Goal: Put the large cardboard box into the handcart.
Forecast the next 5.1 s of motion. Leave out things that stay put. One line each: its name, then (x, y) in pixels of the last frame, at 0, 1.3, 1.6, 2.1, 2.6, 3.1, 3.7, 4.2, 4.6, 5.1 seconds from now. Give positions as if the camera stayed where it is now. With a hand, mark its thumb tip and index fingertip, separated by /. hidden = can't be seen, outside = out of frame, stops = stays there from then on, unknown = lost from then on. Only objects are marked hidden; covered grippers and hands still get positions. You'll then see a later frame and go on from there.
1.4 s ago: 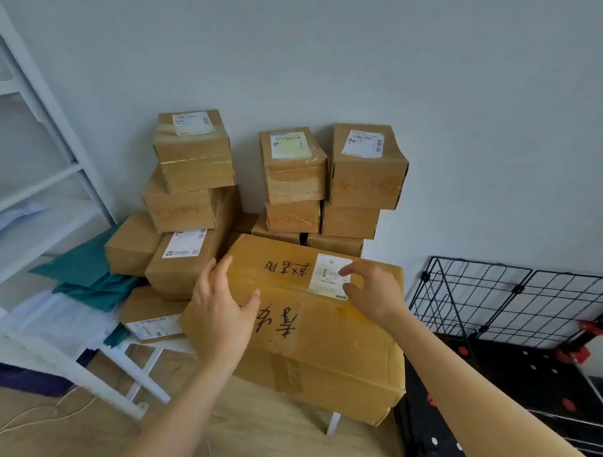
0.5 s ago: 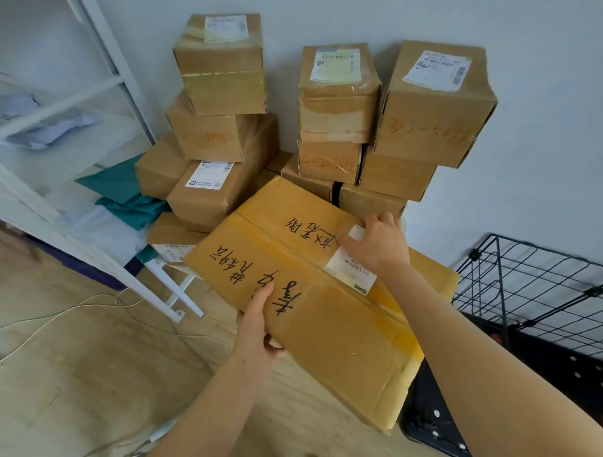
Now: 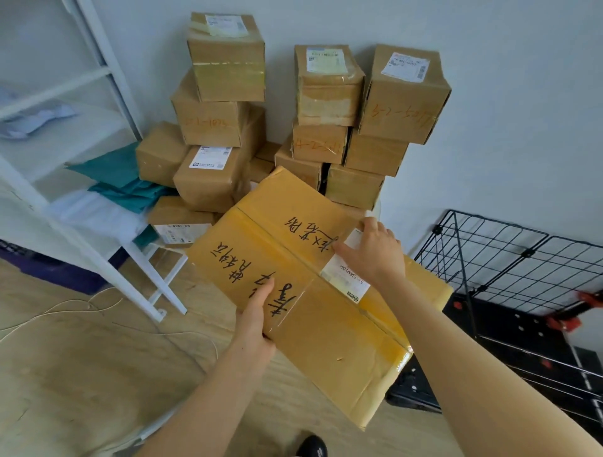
large yellow-brown cardboard box with handwriting: (316, 287) outside outside (597, 279) (572, 272) (499, 304) (456, 319) (467, 311) (459, 317) (459, 317)
left hand: (281, 277)/(270, 289) outside/(586, 215) outside/(594, 212) (563, 237)/(561, 222) (543, 243)/(529, 233) (487, 284)/(461, 273) (448, 304)/(425, 291) (470, 298)/(457, 284) (509, 265)/(501, 250) (536, 222)/(530, 202)
right hand: (332, 236)/(360, 222) outside outside outside outside (537, 298)/(542, 303) (492, 320)/(491, 322) (500, 311)/(496, 305) (528, 272)/(515, 265) (548, 233)/(533, 221)

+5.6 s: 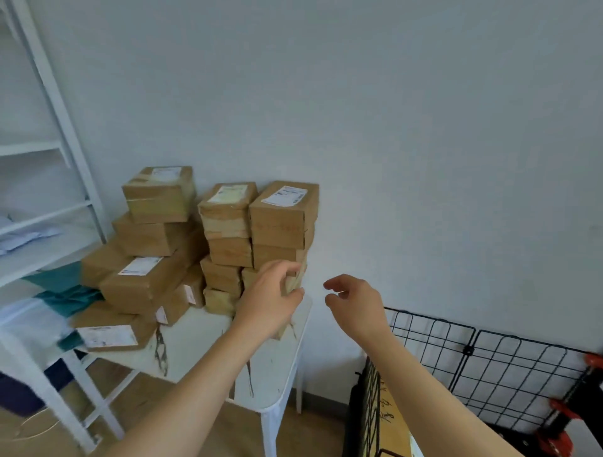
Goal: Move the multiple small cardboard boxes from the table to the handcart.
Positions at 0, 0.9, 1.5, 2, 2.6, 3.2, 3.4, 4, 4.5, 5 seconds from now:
small taped box with yellow-stained label: (160, 193) (160, 193) (160, 193) (169, 198) (165, 188) (171, 167) (184, 163) (347, 205) (476, 294) (501, 341)
left hand: (301, 282)/(303, 259) (140, 181)/(131, 170) (126, 166)/(123, 173) (137, 173)/(145, 180) (126, 161)/(138, 170) (130, 148)/(147, 150) (144, 144)/(161, 143) (322, 199)/(316, 178) (466, 285)/(452, 257) (495, 329)/(475, 308)
right hand: (332, 294)/(322, 281) (168, 185)/(171, 177) (172, 168)/(191, 168) (158, 174)/(171, 193) (154, 167)/(170, 183) (167, 158)/(172, 162) (180, 158)/(185, 162) (358, 216)/(360, 212) (495, 305)/(497, 295) (515, 347)/(522, 343)

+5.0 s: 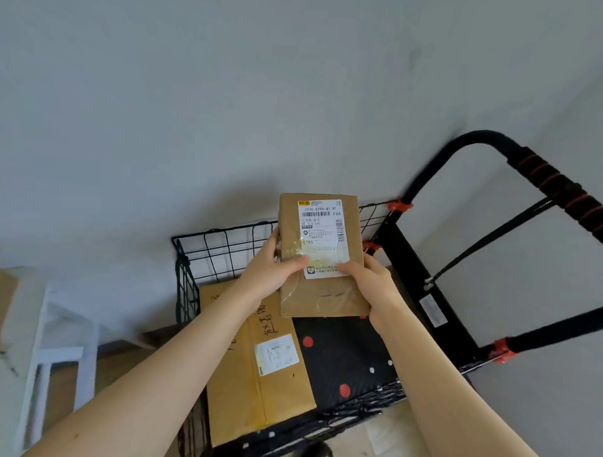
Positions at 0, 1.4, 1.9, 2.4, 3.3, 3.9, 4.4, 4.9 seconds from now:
small taped box with yellow-stained label: (322, 254) (307, 307) (310, 298) (310, 304) stops
left hand: (312, 253)/(289, 220) (306, 302)/(288, 291) (311, 290)/(308, 279) (292, 297)/(285, 274) unknown
right hand: (337, 262)/(343, 248) (323, 303)/(320, 290) (327, 291)/(322, 286) (321, 296)/(309, 288) outside unknown

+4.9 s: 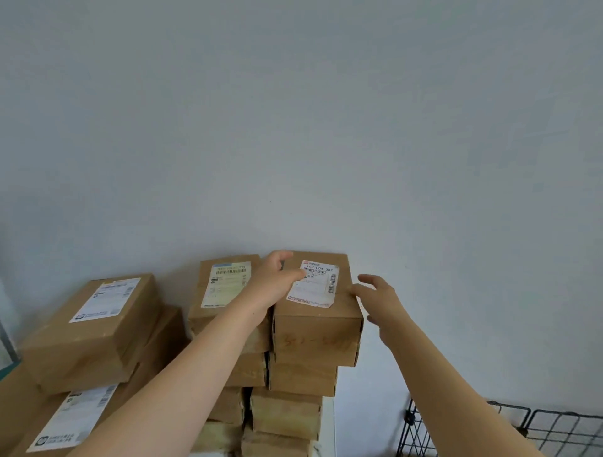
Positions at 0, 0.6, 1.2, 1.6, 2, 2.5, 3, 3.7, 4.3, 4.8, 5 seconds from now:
small box with red-and-white label: (318, 306) (323, 299) (367, 331) (444, 403) outside outside outside outside outside outside outside
left hand: (307, 268)/(294, 247) (312, 270)/(297, 254) (352, 305)/(340, 288) (423, 388)/(407, 356) outside/(536, 429) outside outside outside outside outside outside
right hand: (349, 286)/(355, 277) (347, 290)/(344, 301) (397, 329)/(392, 334) (485, 416)/(476, 412) outside outside outside outside outside outside outside

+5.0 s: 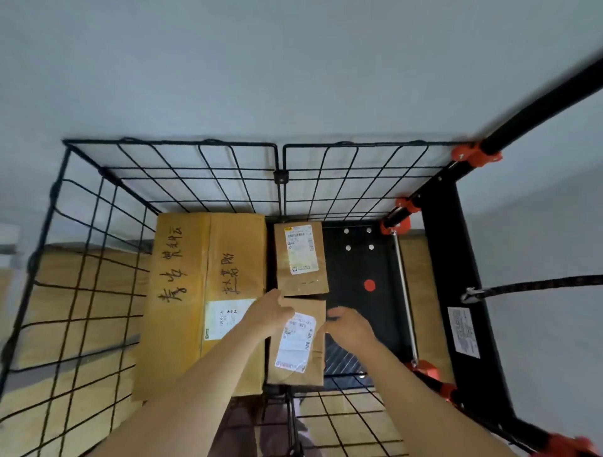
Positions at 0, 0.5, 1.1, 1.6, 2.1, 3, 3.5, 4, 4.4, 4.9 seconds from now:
left hand: (290, 307)/(283, 289) (165, 320)/(170, 270) unknown
right hand: (319, 323)/(322, 313) (227, 330)/(222, 299) unknown

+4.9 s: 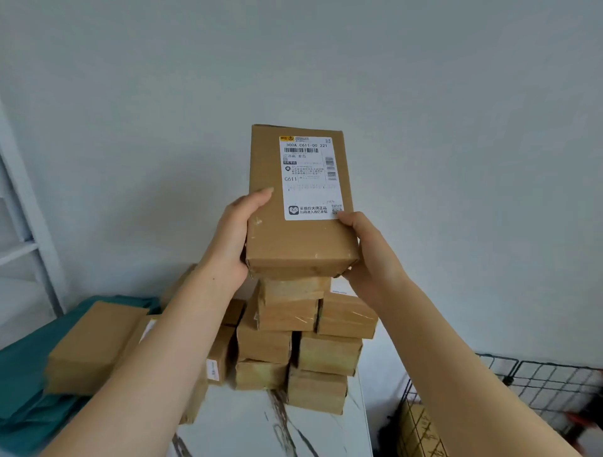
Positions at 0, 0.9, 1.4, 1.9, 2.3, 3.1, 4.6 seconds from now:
small box with white label and yellow logo: (301, 200) outside outside outside (595, 431) outside outside
left hand: (272, 190)/(282, 190) outside outside outside/(587, 380) (585, 424)/(566, 421) outside (582, 422)/(556, 394)
right hand: (335, 216)/(324, 215) outside outside outside outside/(602, 437) outside (601, 443)/(580, 433)

